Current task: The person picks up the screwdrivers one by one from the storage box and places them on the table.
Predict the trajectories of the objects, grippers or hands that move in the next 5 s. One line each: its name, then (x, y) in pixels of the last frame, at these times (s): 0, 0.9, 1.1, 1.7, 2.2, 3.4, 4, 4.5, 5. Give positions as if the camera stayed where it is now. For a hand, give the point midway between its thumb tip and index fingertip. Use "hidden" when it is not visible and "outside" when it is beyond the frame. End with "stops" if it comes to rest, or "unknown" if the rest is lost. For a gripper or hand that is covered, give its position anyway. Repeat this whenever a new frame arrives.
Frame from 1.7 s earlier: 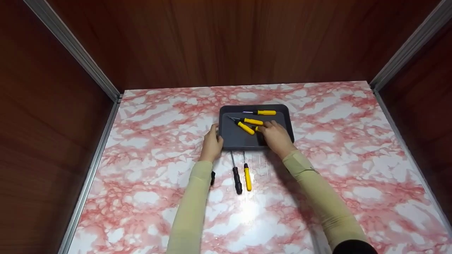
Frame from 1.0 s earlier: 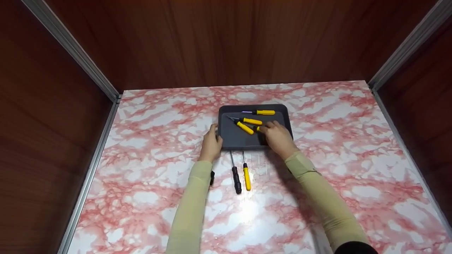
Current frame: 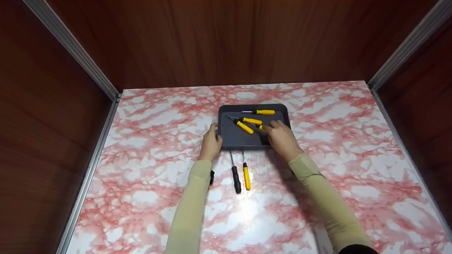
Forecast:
yellow-handled screwdriver: (260, 127) (261, 129) (261, 130) (261, 132) (261, 132) (261, 139) (262, 144) (262, 147) (262, 150)
right hand: (269, 128) (270, 132) (270, 133) (271, 135) (271, 135) (269, 142) (270, 147) (271, 150) (269, 153)

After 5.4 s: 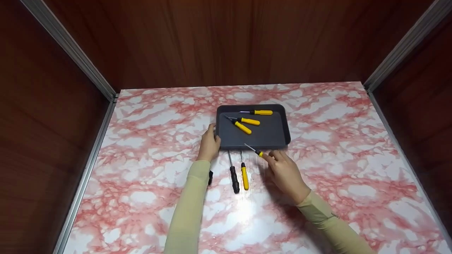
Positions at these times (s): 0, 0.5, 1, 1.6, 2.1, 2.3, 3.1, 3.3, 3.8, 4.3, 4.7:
yellow-handled screwdriver: (260, 154) (261, 160) (261, 161) (262, 163) (261, 163) (261, 163) (258, 165) (257, 165) (255, 166) stops
right hand: (269, 157) (270, 163) (270, 164) (270, 166) (269, 168) (269, 168) (264, 169) (262, 170) (259, 170) stops

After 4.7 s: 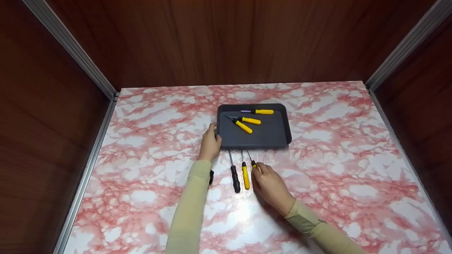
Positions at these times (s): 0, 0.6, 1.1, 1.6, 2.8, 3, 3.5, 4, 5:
right hand: (258, 171) (259, 175) (260, 173) (259, 173) (256, 173) (258, 170) (265, 158) (267, 149) (265, 136)

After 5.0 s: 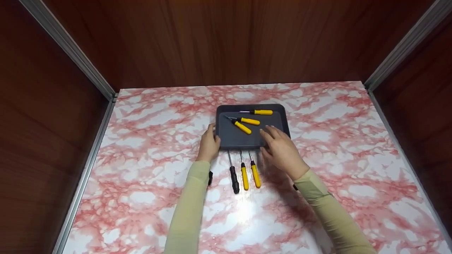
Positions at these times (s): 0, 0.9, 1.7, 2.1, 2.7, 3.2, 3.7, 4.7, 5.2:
right hand: (264, 136) (261, 130) (258, 128) (259, 125) (257, 124) (254, 124) (250, 126) (246, 127) (244, 125)

